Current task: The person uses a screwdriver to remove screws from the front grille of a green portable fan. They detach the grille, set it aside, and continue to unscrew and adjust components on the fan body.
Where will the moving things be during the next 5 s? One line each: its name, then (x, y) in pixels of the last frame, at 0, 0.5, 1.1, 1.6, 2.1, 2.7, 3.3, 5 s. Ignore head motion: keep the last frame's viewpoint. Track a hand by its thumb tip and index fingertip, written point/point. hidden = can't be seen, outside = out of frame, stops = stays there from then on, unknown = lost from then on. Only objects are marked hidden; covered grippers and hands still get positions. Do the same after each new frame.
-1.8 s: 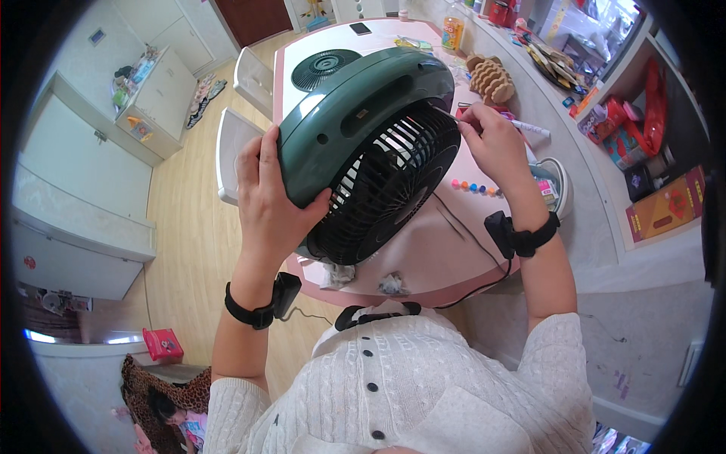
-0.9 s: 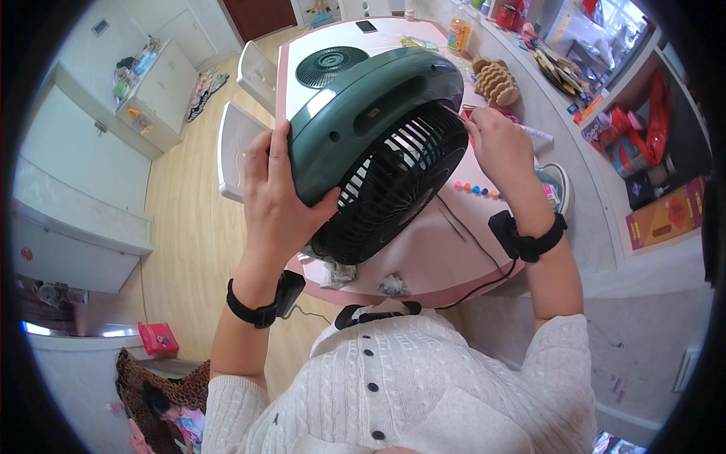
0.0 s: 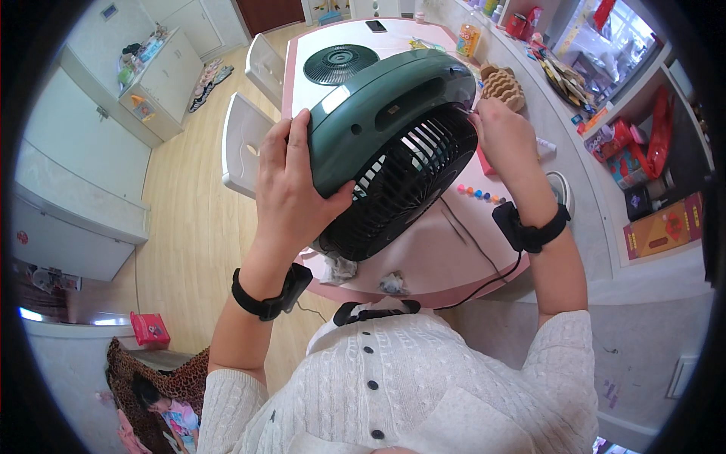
yellow and black screwdriver: (473, 113) (472, 113) (471, 110) (501, 135) (500, 173) (352, 264) (372, 276) (422, 284)
left hand: (338, 182)/(308, 110) (337, 179)/(308, 111) (342, 182)/(309, 111) (345, 180)/(311, 109) (349, 173)/(298, 105) (300, 212)/(341, 188) (333, 228)/(353, 193) (369, 229)/(393, 208)
right hand: (473, 118)/(483, 116) (469, 118)/(479, 117) (467, 112)/(476, 115) (461, 108)/(471, 120) (486, 139)/(479, 136) (349, 260)/(340, 256) (365, 245)/(352, 245) (410, 255)/(398, 262)

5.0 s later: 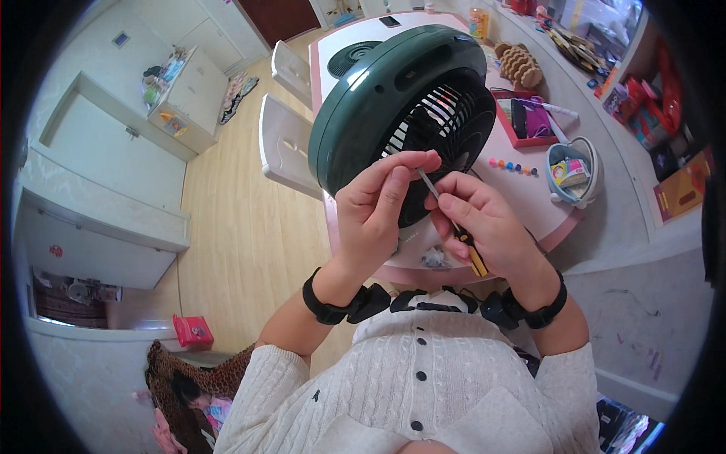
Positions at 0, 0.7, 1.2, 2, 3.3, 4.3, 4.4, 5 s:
yellow and black screwdriver: (455, 225) (459, 223) (459, 217) (436, 226) (514, 195) (432, 245) (433, 245) (456, 217)
small silver screw: hidden (421, 155) (436, 149) hidden (414, 234) (414, 234) (414, 234) (374, 224)
left hand: (399, 171)/(420, 153) (419, 180)/(437, 162) (422, 207)/(435, 178) (401, 178)/(402, 182) (356, 210)/(333, 183) (336, 250)/(333, 231) (334, 252)/(332, 233) (434, 241)/(436, 218)
right hand: (441, 196)/(430, 206) (443, 191)/(433, 199) (452, 187)/(441, 192) (431, 238)/(425, 217) (507, 202)/(505, 192) (430, 250)/(435, 246) (429, 250)/(435, 246) (440, 219)/(434, 232)

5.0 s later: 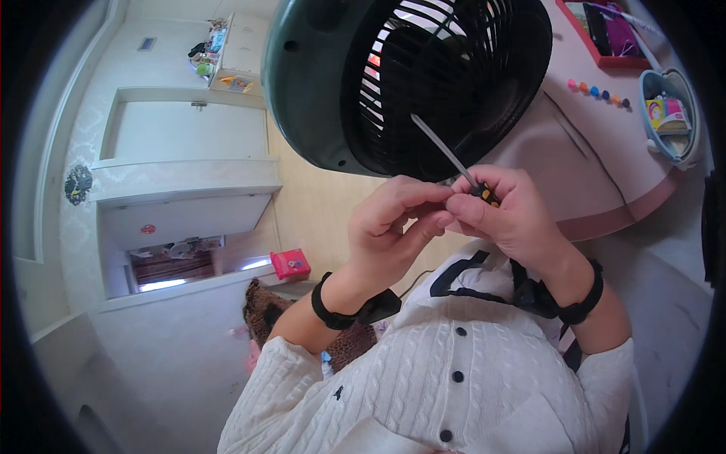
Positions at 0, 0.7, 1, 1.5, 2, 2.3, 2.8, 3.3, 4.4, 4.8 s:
green portable fan: (403, 77) (403, 77) (403, 77) (403, 77) (403, 77) (403, 77) (403, 77) (391, 71) (393, 67) (394, 65)
yellow and black screwdriver: (479, 190) (472, 197) (472, 196) (465, 197) (463, 195) (463, 194) (445, 168) (447, 161) (447, 151) (447, 142)
small silver screw: (434, 162) (362, 156) (362, 154) (356, 145) (358, 142) (359, 140) (372, 101) (405, 87) (416, 83) (421, 81)
left hand: (448, 222)/(448, 192) (345, 145)/(357, 122) (346, 146)/(358, 123) (350, 143)/(348, 108) (340, 143)/(347, 106) (338, 153)/(344, 120) (324, 123)/(253, 83) (336, 115)/(266, 72) unknown
right hand: (447, 197)/(447, 210) (463, 201)/(459, 183) (463, 200)/(458, 183) (449, 210)/(452, 182) unknown

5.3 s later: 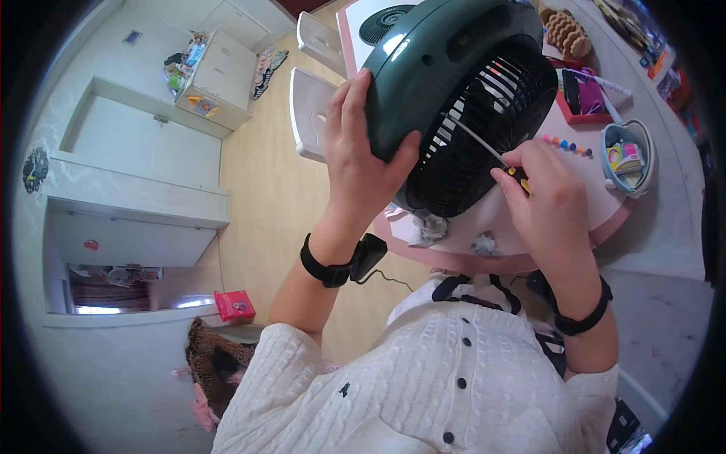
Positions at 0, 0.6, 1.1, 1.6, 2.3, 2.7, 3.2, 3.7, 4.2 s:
green portable fan: (456, 100) (463, 97) (461, 101) (459, 102) (432, 106) (442, 106) stops
yellow and black screwdriver: (510, 170) (513, 169) (510, 149) (517, 168) (546, 175) (532, 153) stops
left hand: (408, 135)/(367, 71) (411, 130)/(370, 70) (434, 125)/(383, 45) (433, 129)/(386, 47) (513, 180)/(517, 158) (431, 117)/(383, 38) stops
right hand: (501, 173)/(512, 161) (507, 150)/(502, 160) (507, 152)/(518, 152) (510, 146)/(506, 166) (532, 177)/(541, 147) (535, 170)/(538, 151) (537, 152)/(526, 168) (524, 157)/(529, 153) (520, 158)/(524, 150)

